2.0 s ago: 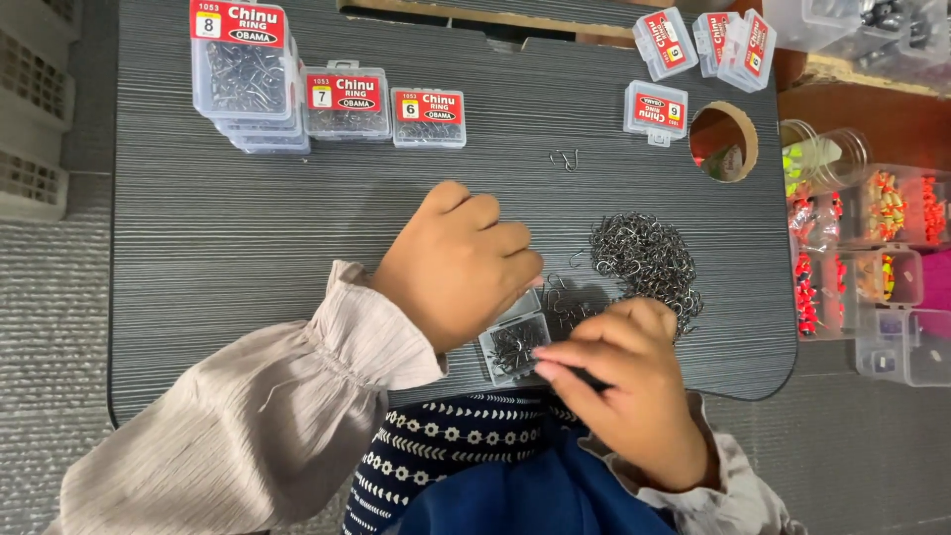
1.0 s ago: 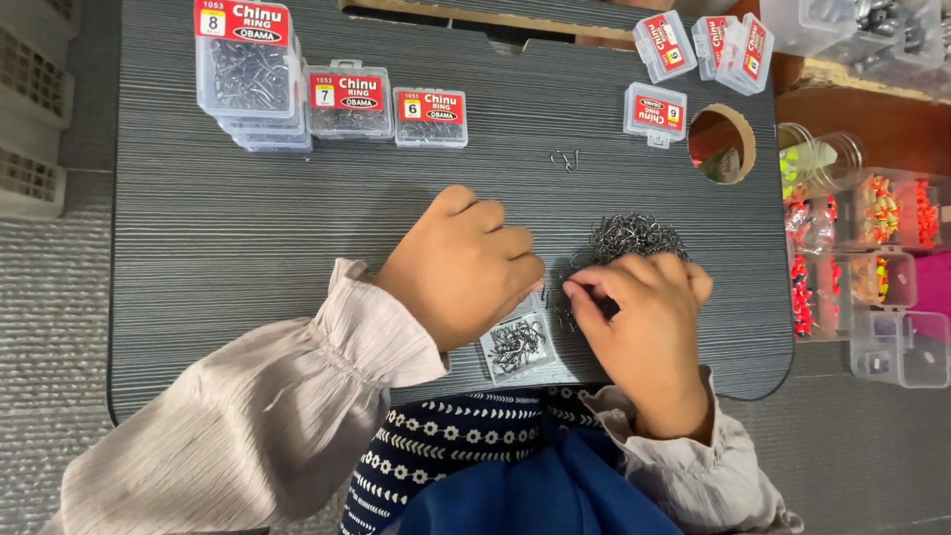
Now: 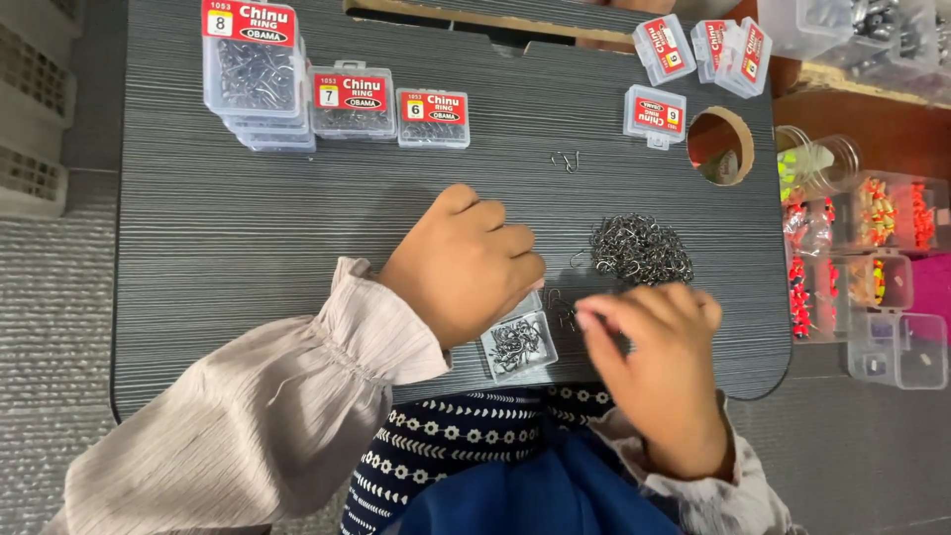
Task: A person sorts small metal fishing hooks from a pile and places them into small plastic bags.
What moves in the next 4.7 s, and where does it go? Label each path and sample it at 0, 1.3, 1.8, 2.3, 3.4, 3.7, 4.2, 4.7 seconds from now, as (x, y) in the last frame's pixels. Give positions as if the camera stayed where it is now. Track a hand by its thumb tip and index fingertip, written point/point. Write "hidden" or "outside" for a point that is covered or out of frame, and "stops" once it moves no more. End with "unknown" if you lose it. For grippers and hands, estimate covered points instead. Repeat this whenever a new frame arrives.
right hand: (581, 321)/(581, 309) (572, 335)/(569, 316) (617, 337)/(624, 323) (612, 325)/(610, 316) (578, 346)/(577, 331) (572, 316)/(576, 305) (544, 302)/(551, 291) (544, 296)/(550, 285)

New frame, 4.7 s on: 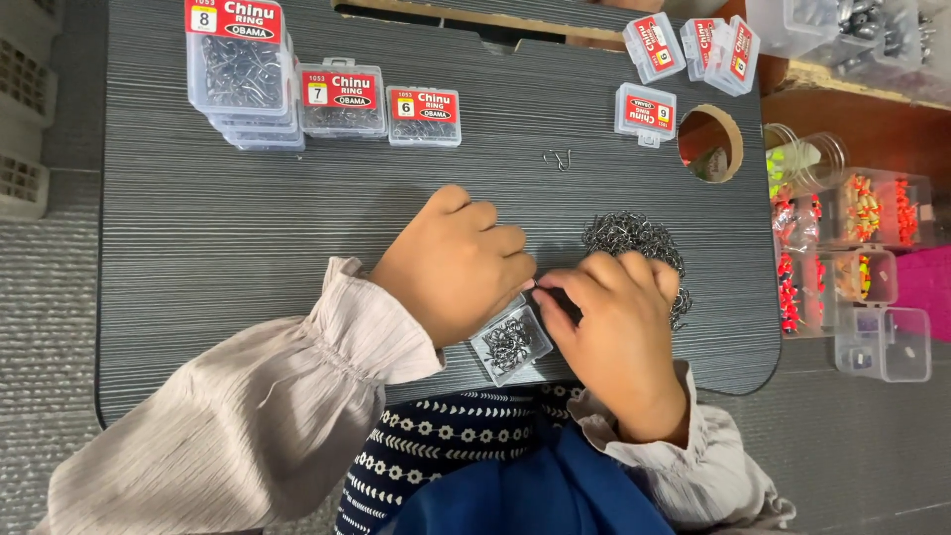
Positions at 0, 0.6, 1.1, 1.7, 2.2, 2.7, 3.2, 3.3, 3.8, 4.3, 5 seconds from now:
left hand: (521, 276)/(510, 276) (521, 279)/(517, 273) (520, 275)/(516, 272) (522, 276)/(518, 274) (521, 277)/(516, 275) (522, 278)/(516, 272) (522, 277)/(519, 272) (521, 275)/(518, 272) (522, 273)/(512, 273) (532, 308)/(525, 284) (462, 378)/(522, 310)
right hand: (538, 294)/(545, 283) (570, 315)/(575, 300) (577, 318)/(577, 305) (558, 317)/(561, 311) (594, 297)/(594, 286) (581, 301)/(580, 294) (567, 333)/(560, 319) (598, 323)/(590, 307) (564, 340)/(565, 318) (563, 295)/(567, 281) (563, 349)/(566, 341)

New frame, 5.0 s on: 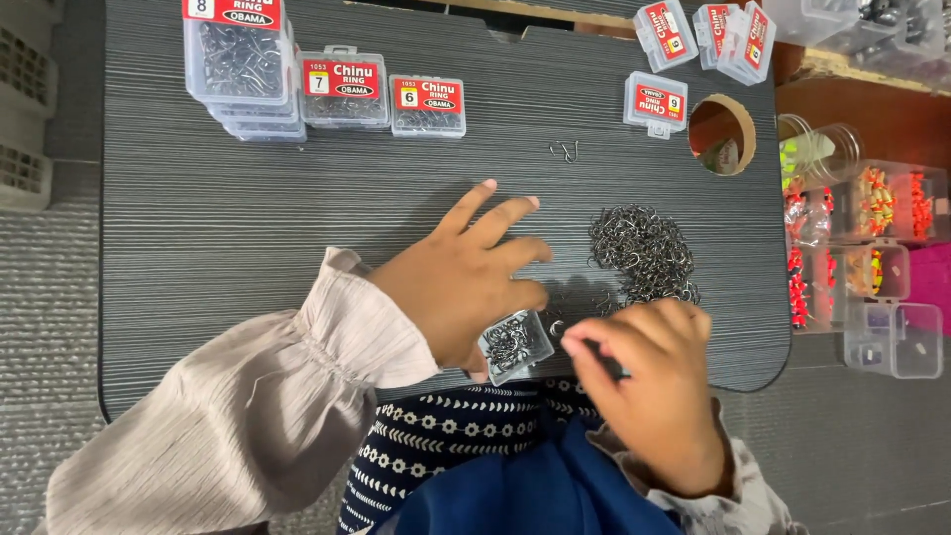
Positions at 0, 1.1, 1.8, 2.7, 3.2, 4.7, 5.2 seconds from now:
left hand: (465, 375)/(526, 307) (543, 369)/(538, 305) (532, 285)/(529, 272) (527, 281)/(528, 271) (525, 282)/(525, 270) (496, 341)/(494, 338) (514, 311)/(514, 309)
right hand: (568, 347)/(570, 339) (582, 312)/(586, 306) (549, 351)/(557, 341) (571, 330)/(572, 324) (564, 328)/(561, 317) (576, 325)/(575, 318) (549, 331)/(561, 325)

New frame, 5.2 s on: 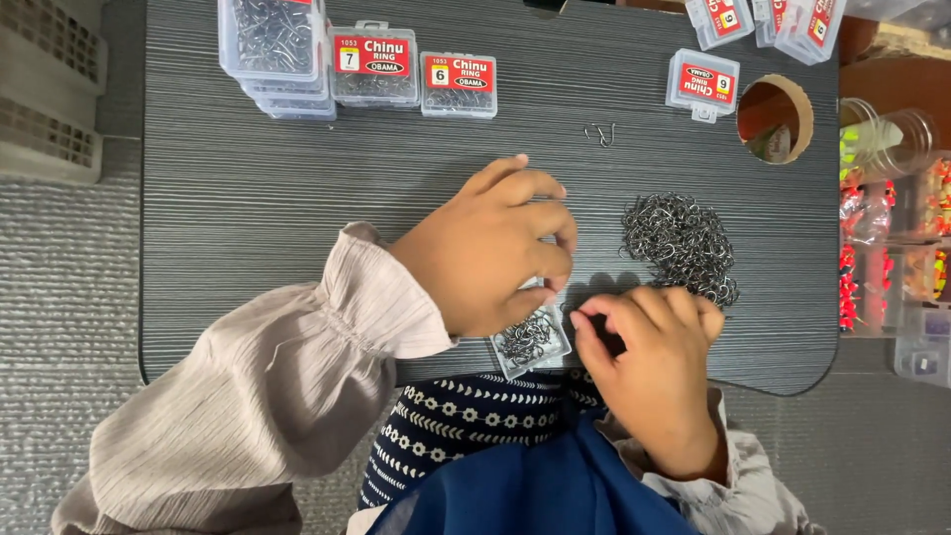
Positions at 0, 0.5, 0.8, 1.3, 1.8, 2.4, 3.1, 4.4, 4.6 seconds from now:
small bunch of metal fishing hooks: hidden hidden (656, 307) (586, 298) (582, 297) (582, 297) (582, 297) hidden hidden
left hand: (540, 296)/(540, 293) (545, 284)/(545, 282) (561, 288)/(558, 288) (557, 294)/(565, 281) (543, 308)/(567, 286) (583, 311)/(573, 295) (548, 328)/(544, 321) (570, 321)/(580, 313) (570, 307)/(571, 301)
right hand: (575, 318)/(588, 313) (553, 341)/(566, 331) (689, 334)/(676, 307) (616, 334)/(597, 300) (601, 311)/(620, 297) (594, 320)/(601, 312) (592, 312)/(604, 299) (593, 344)/(600, 344) (581, 356)/(585, 353)

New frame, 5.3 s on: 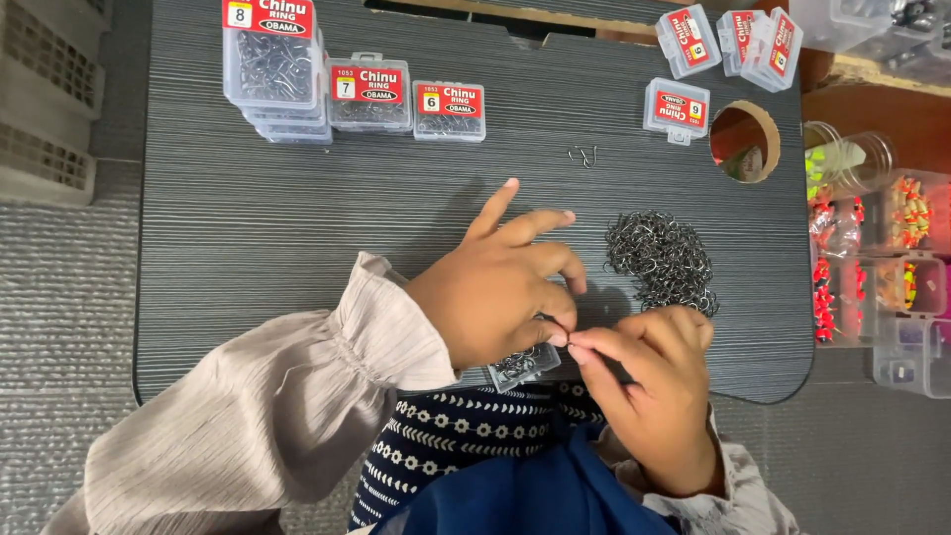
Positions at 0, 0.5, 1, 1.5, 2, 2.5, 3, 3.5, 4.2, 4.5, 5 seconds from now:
small open clear plastic hook box: (522, 360) (522, 360) (522, 360) (522, 360) (522, 360) (566, 361) (618, 400) outside stops
left hand: (554, 338)/(552, 335) (530, 270)/(551, 274) (530, 276)/(540, 287) (541, 262)/(549, 286) (526, 284)/(550, 283) (543, 374)/(513, 314) (534, 357)/(520, 310) (567, 296)/(562, 288) (577, 296)/(574, 296) (577, 310)/(576, 305) (553, 351)/(574, 324)
right hand: (573, 352)/(577, 341) (575, 356)/(575, 340) (569, 323)/(579, 318) (585, 328)/(588, 319) (587, 345)/(581, 333) (588, 315)/(572, 309) (574, 307)/(578, 304) (581, 293)/(584, 290) (641, 302)/(641, 295) (655, 303)/(658, 298) (589, 337)/(600, 325)

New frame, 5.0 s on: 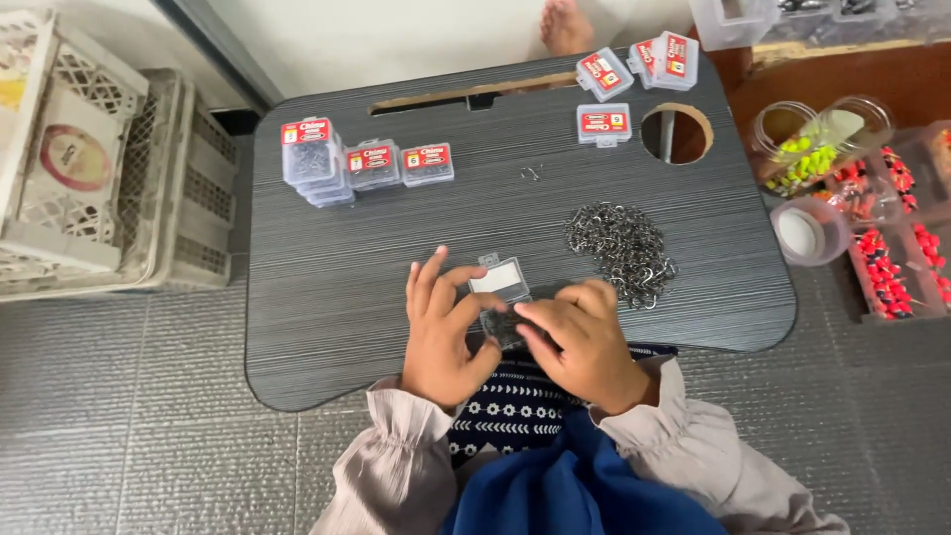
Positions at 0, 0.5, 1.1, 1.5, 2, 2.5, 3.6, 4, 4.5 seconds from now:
small bunch of metal fishing hooks: hidden (615, 282) (559, 284) (545, 286) (546, 285) (550, 279) (539, 278) stops
left hand: (499, 338)/(503, 311) (524, 350)/(515, 319) (521, 349)/(513, 314) (539, 356)/(522, 291) (546, 367)/(533, 303) (553, 363)/(539, 295) (514, 322)/(503, 294) (505, 312)/(499, 310) (511, 321)/(504, 299)
right hand: (521, 320)/(515, 304) (638, 293)/(622, 278) (592, 305)/(568, 290) (581, 307)/(562, 290) (579, 311)/(560, 296) (571, 311)/(557, 294) (545, 298)/(543, 290) (521, 305)/(515, 299) (534, 304)/(534, 294)

